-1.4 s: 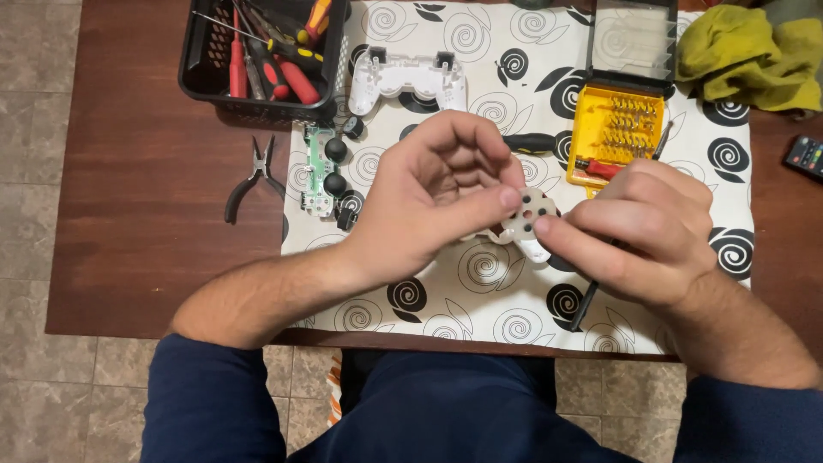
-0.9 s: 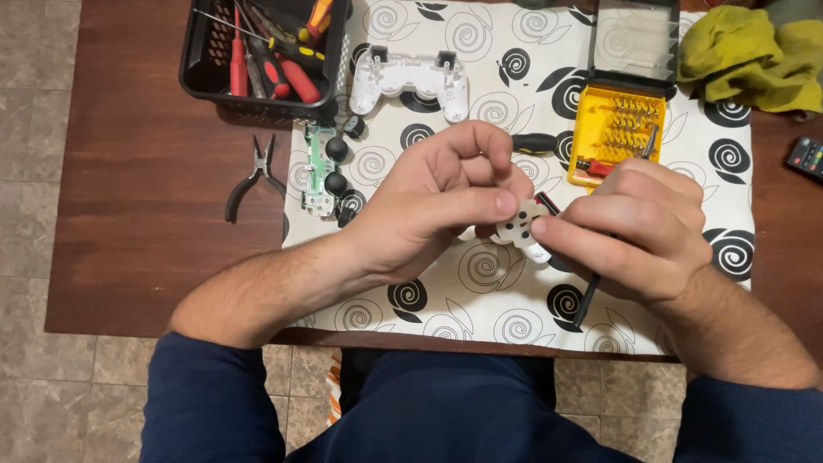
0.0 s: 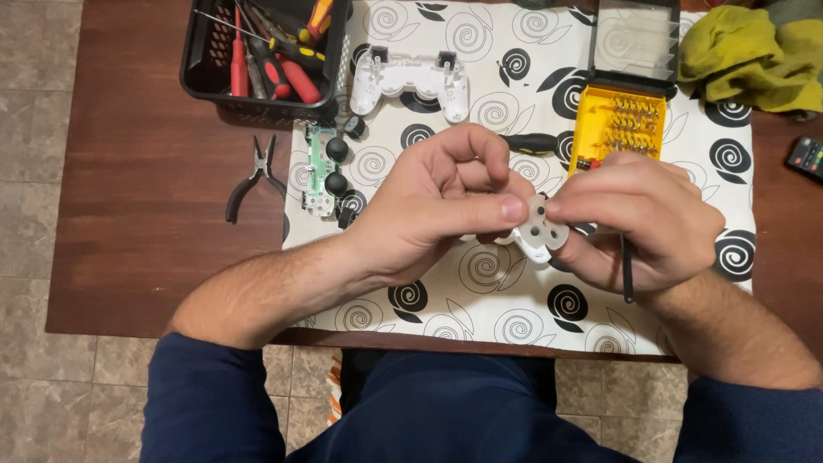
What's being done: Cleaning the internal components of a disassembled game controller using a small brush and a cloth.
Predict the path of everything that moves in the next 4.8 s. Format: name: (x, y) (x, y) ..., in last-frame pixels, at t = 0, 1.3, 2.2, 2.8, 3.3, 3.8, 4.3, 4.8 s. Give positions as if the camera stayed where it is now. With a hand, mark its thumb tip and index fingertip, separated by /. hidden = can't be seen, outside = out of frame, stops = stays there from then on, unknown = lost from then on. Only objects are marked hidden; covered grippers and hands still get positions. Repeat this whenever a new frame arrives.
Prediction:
translucent rubber button pad: (541, 224) (517, 202) (528, 191) (532, 182) (530, 175) (524, 151) (520, 144) (519, 144)
thin black paintbrush: (626, 242) (604, 238) (628, 194) (640, 191) (630, 181) (688, 156) (675, 179) (677, 181)
left hand: (517, 211)/(502, 179) (518, 185)/(523, 147) (518, 203)/(520, 204) (525, 216)/(528, 160) (519, 191)/(526, 157) (505, 165)/(519, 122) (503, 158)/(512, 115) (503, 157)/(512, 114)
right hand: (551, 234)/(554, 202) (530, 214)/(534, 199) (527, 224)/(545, 164) (536, 208)/(559, 155) (558, 207)/(546, 153) outside/(727, 148) (746, 225)/(668, 180) (742, 215)/(662, 181)

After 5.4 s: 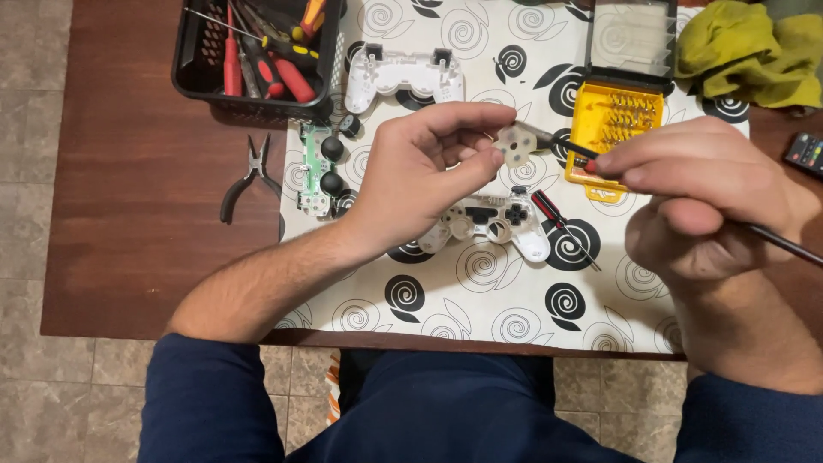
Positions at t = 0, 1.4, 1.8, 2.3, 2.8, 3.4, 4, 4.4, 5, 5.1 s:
translucent rubber button pad: (516, 144) (503, 133) (504, 136) (509, 122) (507, 105) (504, 97) (502, 147) (493, 185) stops
thin black paintbrush: (669, 190) (674, 203) (663, 199) (657, 210) (625, 176) (651, 181) (630, 203) (601, 212) (602, 226) (599, 227)
left hand: (499, 158)/(510, 115) (495, 142)/(507, 112) (496, 142)/(505, 108) (496, 136)/(508, 105) (489, 126)/(500, 85) (483, 120)/(490, 82) (479, 162)/(487, 133) (481, 188)/(487, 162) (474, 200)/(483, 172) (475, 197)/(483, 169)
right hand: (695, 228)/(637, 179) (708, 240)/(630, 191) (680, 226)/(612, 185) (688, 256)/(616, 207) (609, 172)/(603, 152) (638, 184)/(654, 160) (555, 183)/(561, 179) (524, 198)/(520, 195) (534, 202)/(534, 204) (528, 205)/(529, 206)

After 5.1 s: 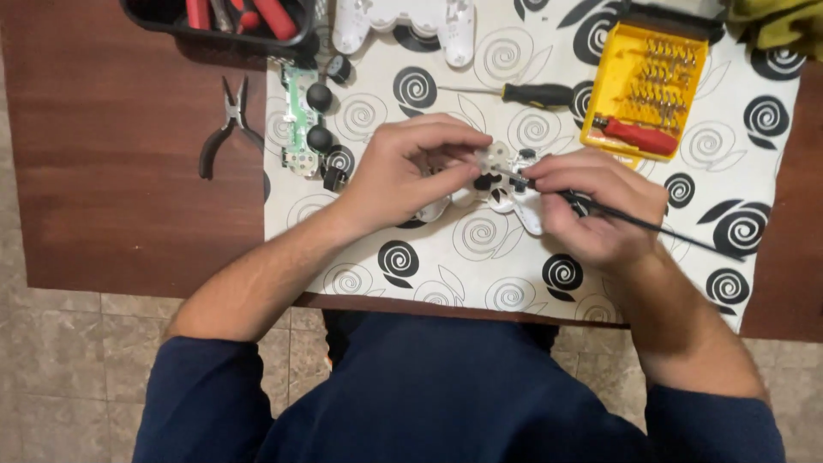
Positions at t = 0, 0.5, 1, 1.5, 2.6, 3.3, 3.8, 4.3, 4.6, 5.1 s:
translucent rubber button pad: (495, 158) (497, 165) (480, 148) (479, 145) (488, 158) (491, 162) (488, 166) (487, 161) stops
thin black paintbrush: (611, 212) (594, 214) (591, 221) (591, 230) (601, 217) (584, 226) (602, 214) (609, 220) stops
right hand: (535, 181)/(536, 183) (525, 180)/(524, 184) (523, 190)/(522, 196) (522, 194)/(522, 203) (531, 177)/(530, 186) (513, 190)/(510, 197) (534, 172)/(533, 179) (534, 182)/(535, 189) (535, 178)/(534, 186) (529, 186)/(531, 192)

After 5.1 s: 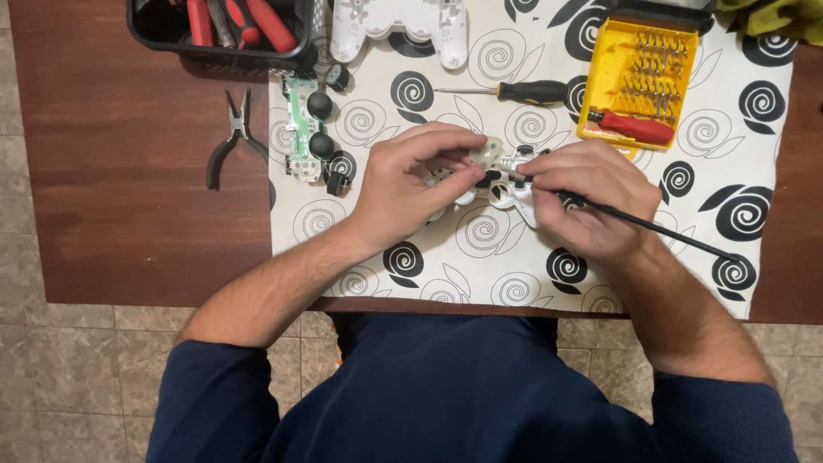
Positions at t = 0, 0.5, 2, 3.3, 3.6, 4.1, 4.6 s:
translucent rubber button pad: (487, 152) (488, 154) (670, 138) (493, 138) (472, 118) (469, 137) hidden
thin black paintbrush: (611, 211) (615, 200) (657, 212) stops
yellow-green cloth: (772, 18) (772, 18) outside (553, 72) (526, 59) (496, 142) (486, 149)
left hand: (482, 170)/(484, 138) (485, 171)/(486, 139) (655, 156)/(681, 126) (480, 146)/(491, 126) (468, 134)/(461, 100) (469, 134)/(464, 94) (461, 134)/(454, 104)
right hand: (529, 178)/(531, 184) (538, 164)/(538, 171) (799, 8)/outside (555, 129)/outside (523, 85)/(520, 17) (471, 119)/(479, 132) (468, 125)/(485, 140)

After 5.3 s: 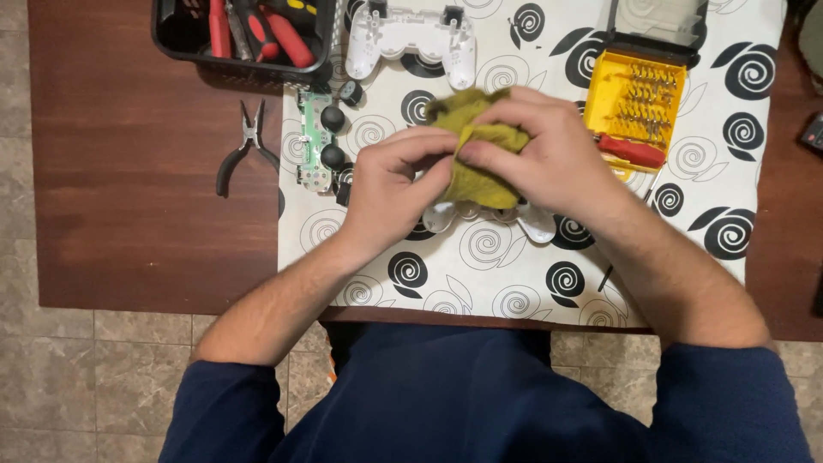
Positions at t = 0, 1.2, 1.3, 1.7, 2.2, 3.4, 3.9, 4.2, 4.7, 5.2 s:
translucent rubber button pad: hidden hidden hidden hidden (448, 141) (519, 119) (539, 79) (539, 81) (545, 83) (547, 89)
yellow-green cloth: (481, 152) (484, 159) (484, 160) (490, 158) (497, 148) (732, 114) (773, 126) (759, 111) (787, 92) (753, 102)
left hand: (448, 161)/(463, 143) (453, 161)/(455, 128) (451, 163)/(451, 130) (455, 158)/(441, 128) (439, 141)/(410, 104) (513, 135)/(513, 113) (544, 77)/(553, 62) (538, 90)/(553, 70) (555, 90)/(558, 80) (543, 163)/(548, 148)
right hand: (461, 151)/(466, 135) (456, 161)/(468, 143) (464, 151)/(471, 143) (459, 169)/(461, 141) (485, 142)/(485, 130) (763, 107)/(803, 84) (789, 128)/(817, 119) (747, 128)/(771, 101) (778, 129)/(795, 96) (677, 154)/(719, 101)

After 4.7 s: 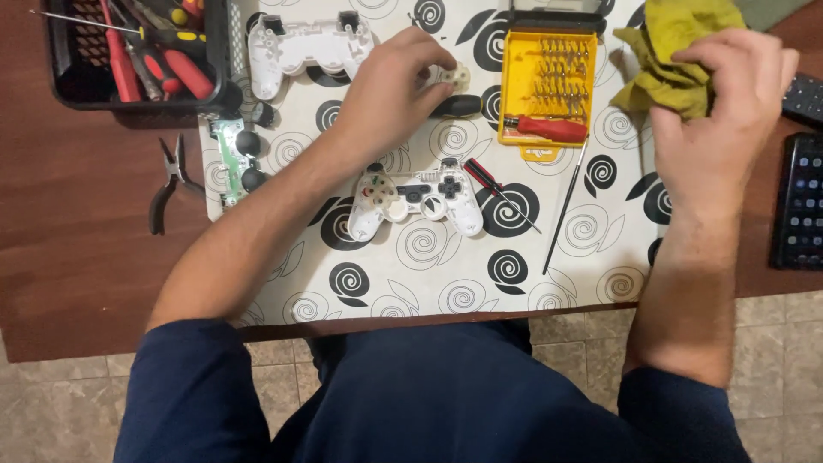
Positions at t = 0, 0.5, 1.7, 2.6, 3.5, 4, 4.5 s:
yellow-green cloth: (678, 54) (651, 68) (617, 120) stops
left hand: (455, 85)/(456, 74) (443, 163)/(446, 148) (402, 201)/(399, 190) (405, 199)/(399, 189) (401, 191)/(395, 183) (408, 198)/(405, 182) (395, 181)/(395, 174)
right hand: (683, 91)/(688, 56) (592, 130)/(625, 70) (446, 185)/(446, 176) (449, 199)/(447, 171) (438, 195)/(436, 167) (419, 189)/(426, 186) (425, 207)/(416, 177)

